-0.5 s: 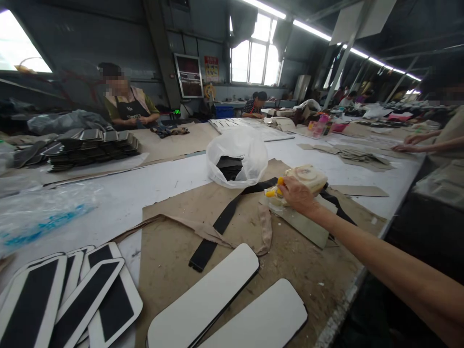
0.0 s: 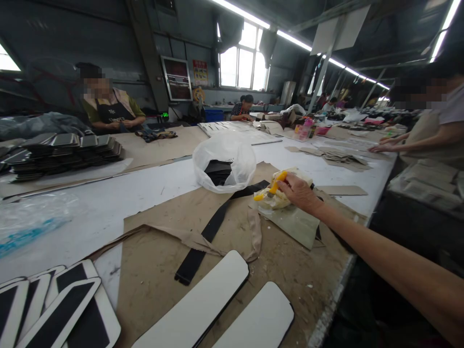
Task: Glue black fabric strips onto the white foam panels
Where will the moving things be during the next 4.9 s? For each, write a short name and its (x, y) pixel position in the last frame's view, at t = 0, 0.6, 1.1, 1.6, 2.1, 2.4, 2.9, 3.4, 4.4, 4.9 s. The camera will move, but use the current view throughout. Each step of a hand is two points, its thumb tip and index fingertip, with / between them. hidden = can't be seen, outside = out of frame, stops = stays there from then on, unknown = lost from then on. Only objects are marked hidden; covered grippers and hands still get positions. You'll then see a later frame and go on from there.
yellow glue brush: (276, 185) (301, 261) hidden hidden hidden hidden hidden hidden hidden hidden
right hand: (280, 183)/(282, 186) (311, 219)/(310, 224) outside (300, 327)/(300, 310) outside outside outside outside/(306, 337) unknown

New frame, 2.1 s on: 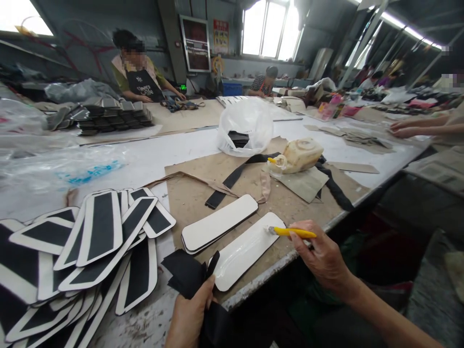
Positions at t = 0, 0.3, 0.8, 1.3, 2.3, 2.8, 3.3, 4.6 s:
bundle of black fabric strips: (196, 288) (196, 287) (194, 291) (194, 287) (173, 320) (170, 345) outside (189, 288)
yellow glue brush: (289, 232) (265, 256) (230, 264) (279, 224) hidden hidden hidden (228, 247)
black fabric strip: hidden hidden hidden hidden (199, 282) (247, 263) (303, 240) (254, 261)
left hand: (216, 271)/(211, 298) (216, 271)/(212, 298) (212, 273)/(206, 300) (214, 270)/(210, 299) (201, 295)/(189, 286) unknown
right hand: (295, 233)/(290, 228) (280, 264)/(271, 253) (270, 255)/(267, 249) (293, 233)/(291, 228) (198, 297)/(207, 296) unknown

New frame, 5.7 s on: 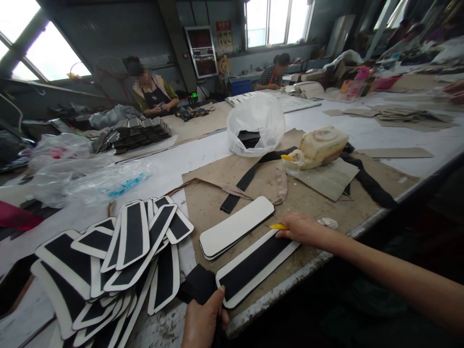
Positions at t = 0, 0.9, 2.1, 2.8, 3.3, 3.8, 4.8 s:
bundle of black fabric strips: (201, 293) (200, 290) (184, 317) (180, 318) (179, 316) (169, 321) (149, 333)
yellow glue brush: (301, 225) (308, 221) (318, 240) (318, 248) (320, 248) (323, 252) (285, 234)
white foam panel: (260, 263) (260, 263) (250, 274) (250, 276) (253, 279) (254, 276) (226, 268)
black fabric strip: (257, 264) (258, 263) (256, 264) (256, 265) (255, 270) (254, 271) (232, 261)
left hand: (225, 283)/(223, 315) (225, 282)/(227, 316) (203, 294)/(204, 309) (204, 296)/(200, 295) (208, 298)/(198, 293) unknown
right hand: (278, 234)/(283, 232) (284, 228)/(289, 225) (281, 230)/(295, 233) (282, 236)/(294, 238) (287, 237)/(295, 241) (291, 231)/(302, 241) (259, 229)/(270, 232)

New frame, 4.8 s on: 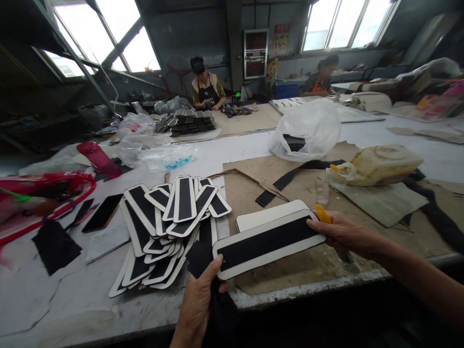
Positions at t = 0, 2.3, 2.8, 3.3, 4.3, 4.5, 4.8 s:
bundle of black fabric strips: (204, 269) hidden hidden (230, 257) (232, 266) stops
yellow glue brush: (333, 233) (313, 206) (325, 215) (352, 233) (338, 235) (340, 236) (329, 257)
white foam panel: (270, 244) (173, 205) stops
white foam panel: (272, 214) (274, 217) (279, 231) (286, 253) stops
black fabric strip: (269, 244) (173, 205) stops
right hand: (306, 221)/(313, 229) (303, 203)/(299, 206) unknown

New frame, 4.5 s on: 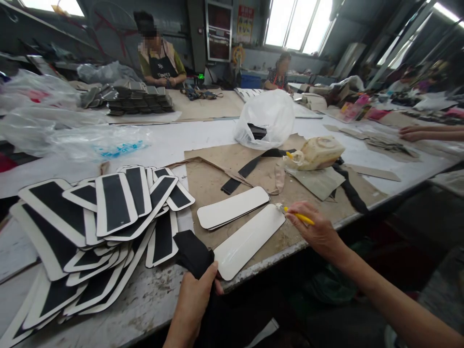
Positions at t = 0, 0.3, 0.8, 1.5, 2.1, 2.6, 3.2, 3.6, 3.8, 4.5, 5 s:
bundle of black fabric strips: (196, 261) (195, 259) (173, 275) (196, 302) (191, 307) (194, 262) (191, 253) (192, 251) (194, 251) (196, 250) (197, 249)
yellow glue brush: (294, 214) (286, 233) (288, 248) (254, 277) (288, 264) (279, 251) (234, 236) (234, 236) (235, 235) (289, 213) (290, 214)
black fabric strip: hidden hidden hidden (225, 267) (265, 266) (281, 267) (265, 249) (264, 252) (263, 252) (244, 242) (242, 246)
left hand: (219, 258)/(220, 288) (218, 257)/(221, 292) (203, 264)/(207, 286) (227, 294)/(227, 306) (218, 290)/(221, 299) (217, 262)/(218, 266) (211, 251)/(212, 258) (214, 247)/(214, 251) (214, 250)/(213, 257) (217, 246)/(216, 272) (218, 246)/(217, 272)
right hand: (288, 218)/(286, 217) (280, 236)/(274, 233) (272, 248)/(264, 258) (228, 259)/(234, 266) (273, 252)/(278, 264) (259, 260)/(268, 266) (216, 247)/(226, 250) (218, 247)/(226, 248) (218, 249)/(227, 248) (272, 216)/(277, 217) (271, 217)/(275, 217)

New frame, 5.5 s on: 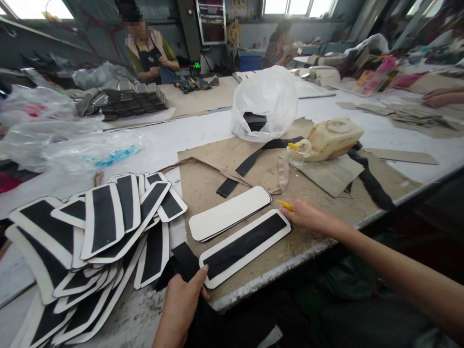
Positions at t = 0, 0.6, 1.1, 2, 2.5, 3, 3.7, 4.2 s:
bundle of black fabric strips: (183, 268) (156, 302) (140, 324) (121, 329) (90, 334) (176, 243) (184, 245) (179, 249)
yellow glue brush: (301, 214) (315, 237) (314, 257) (283, 231) (268, 218) (278, 198) (281, 196) (285, 201)
white foam panel: (245, 247) (252, 254) (243, 268) (251, 246) (102, 210) stops
white foam panel: (230, 213) (230, 213) (230, 213) (230, 213) (230, 213) (226, 213) (236, 214) (236, 220)
black fabric strip: (245, 247) (256, 247) (246, 259) (253, 242) (102, 210) stops
left hand: (210, 261)/(207, 294) (184, 290)/(184, 277) (172, 312)/(164, 284) (141, 319)/(153, 288) (124, 300)/(131, 303) (199, 235)/(186, 251) (205, 241)/(197, 248) (200, 245)/(197, 255)
right hand: (282, 208)/(287, 216) (281, 230)/(296, 232) (287, 232)/(298, 247) unknown

